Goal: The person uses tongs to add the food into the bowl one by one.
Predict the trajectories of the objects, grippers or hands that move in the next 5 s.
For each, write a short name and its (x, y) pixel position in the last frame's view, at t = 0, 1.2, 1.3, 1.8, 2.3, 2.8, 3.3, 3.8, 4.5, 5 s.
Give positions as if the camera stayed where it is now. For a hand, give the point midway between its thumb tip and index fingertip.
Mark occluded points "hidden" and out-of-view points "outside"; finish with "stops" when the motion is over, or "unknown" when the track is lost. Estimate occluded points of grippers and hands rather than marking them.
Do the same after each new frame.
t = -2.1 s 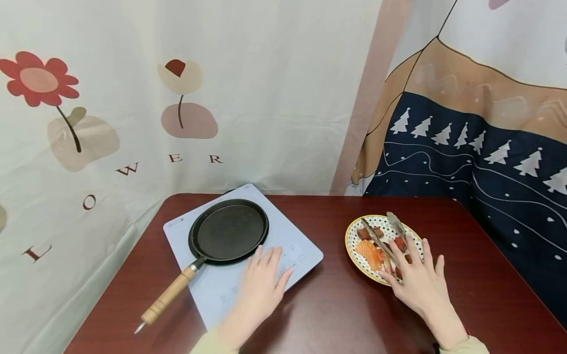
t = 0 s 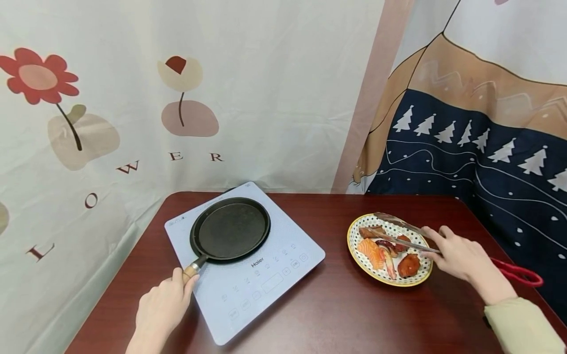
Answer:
metal tongs with red handle: (443, 248) (442, 236) (442, 236) (443, 238) (450, 235) (439, 227) (384, 214) (333, 205) (286, 207) (285, 208)
brown rectangular meat strip: (372, 231) (375, 229) (376, 230) (376, 231) (379, 223) (365, 215) (320, 210) (273, 204) (238, 208) (238, 210)
right hand: (415, 244) (411, 237) (411, 238) (410, 238) (416, 234) (404, 226) (355, 216) (305, 207) (264, 209) (264, 207)

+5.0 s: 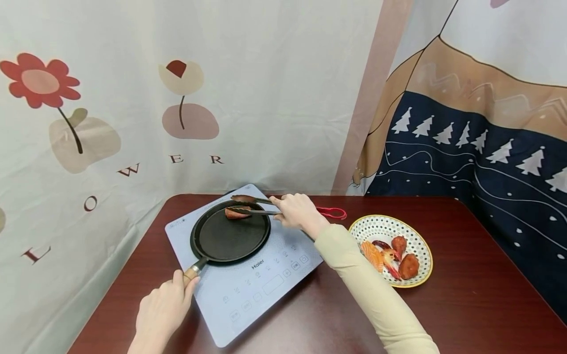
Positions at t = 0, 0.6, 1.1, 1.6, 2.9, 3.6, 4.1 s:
metal tongs with red handle: (285, 209) (304, 212) (347, 226) (397, 242) (463, 270) (462, 268) (464, 266)
small chicken drumstick: (399, 245) (399, 245) (399, 245) (399, 245) (399, 245) (402, 240) (404, 234)
right hand: (264, 208) (281, 212) (322, 223) (369, 237) (434, 263) (427, 260) (429, 254)

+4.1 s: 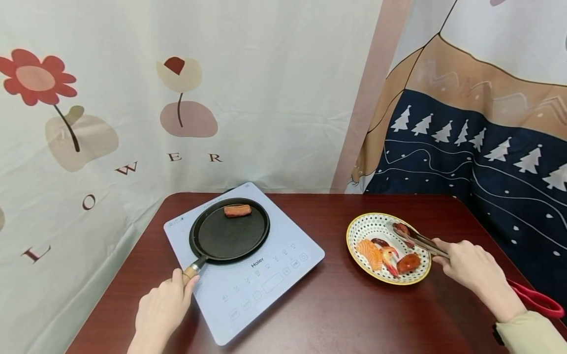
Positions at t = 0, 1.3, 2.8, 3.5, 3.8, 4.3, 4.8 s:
metal tongs with red handle: (462, 264) (389, 231) (283, 223) (258, 228) (256, 231) (260, 230) (261, 229)
small chicken drumstick: (403, 232) (338, 208) (241, 212) (223, 216) (222, 219) stops
right hand: (428, 252) (359, 226) (261, 222) (236, 224) (233, 225) (237, 228) (238, 226)

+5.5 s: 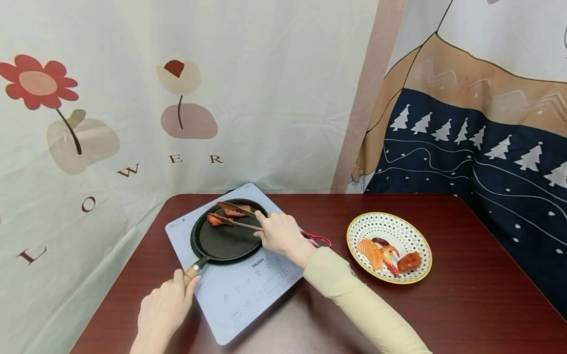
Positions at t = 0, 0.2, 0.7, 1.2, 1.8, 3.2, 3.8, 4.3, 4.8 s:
metal tongs with red handle: (270, 226) (283, 225) (329, 235) (381, 245) (434, 246) (455, 245) (455, 254) (454, 253) (456, 248)
dark purple octopus tentacle: (380, 241) (380, 241) (380, 241) (380, 241) (380, 241) (386, 236) (387, 235) (387, 233) (385, 226)
right hand: (248, 223) (261, 220) (304, 230) (353, 239) (404, 241) (422, 245) (423, 255) (422, 253) (423, 246)

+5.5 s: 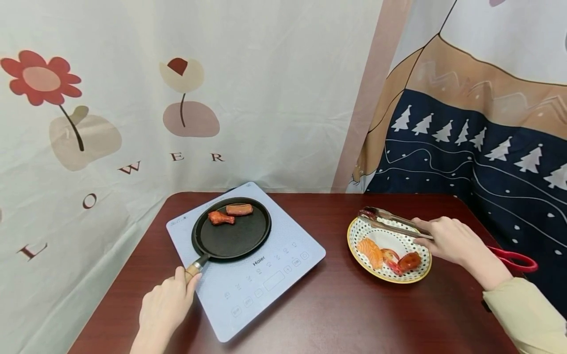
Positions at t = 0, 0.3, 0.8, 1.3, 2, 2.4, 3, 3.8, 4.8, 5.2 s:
metal tongs with red handle: (438, 236) (412, 226) (360, 212) (317, 215) (301, 222) (304, 222) (322, 228) (410, 247) (431, 274) (429, 273)
dark purple octopus tentacle: (369, 213) (347, 209) (301, 201) (262, 206) (252, 218) stops
right hand: (406, 233) (382, 226) (333, 215) (293, 217) (280, 223) (283, 224) (297, 228) (380, 241) (401, 270) (401, 271)

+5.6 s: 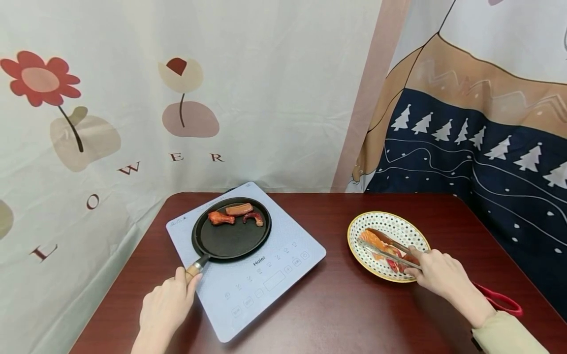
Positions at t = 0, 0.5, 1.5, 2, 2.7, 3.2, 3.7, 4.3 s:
metal tongs with red handle: (429, 266) (436, 273) (436, 269) (438, 263) (410, 249) (365, 238) (326, 235) (300, 244)
orange salmon slice: (374, 242) (372, 241) (371, 239) (372, 229) (344, 219) (304, 217) (268, 217) (247, 228)
right hand: (400, 264) (405, 267) (405, 263) (407, 254) (377, 240) (336, 235) (302, 237) (277, 242)

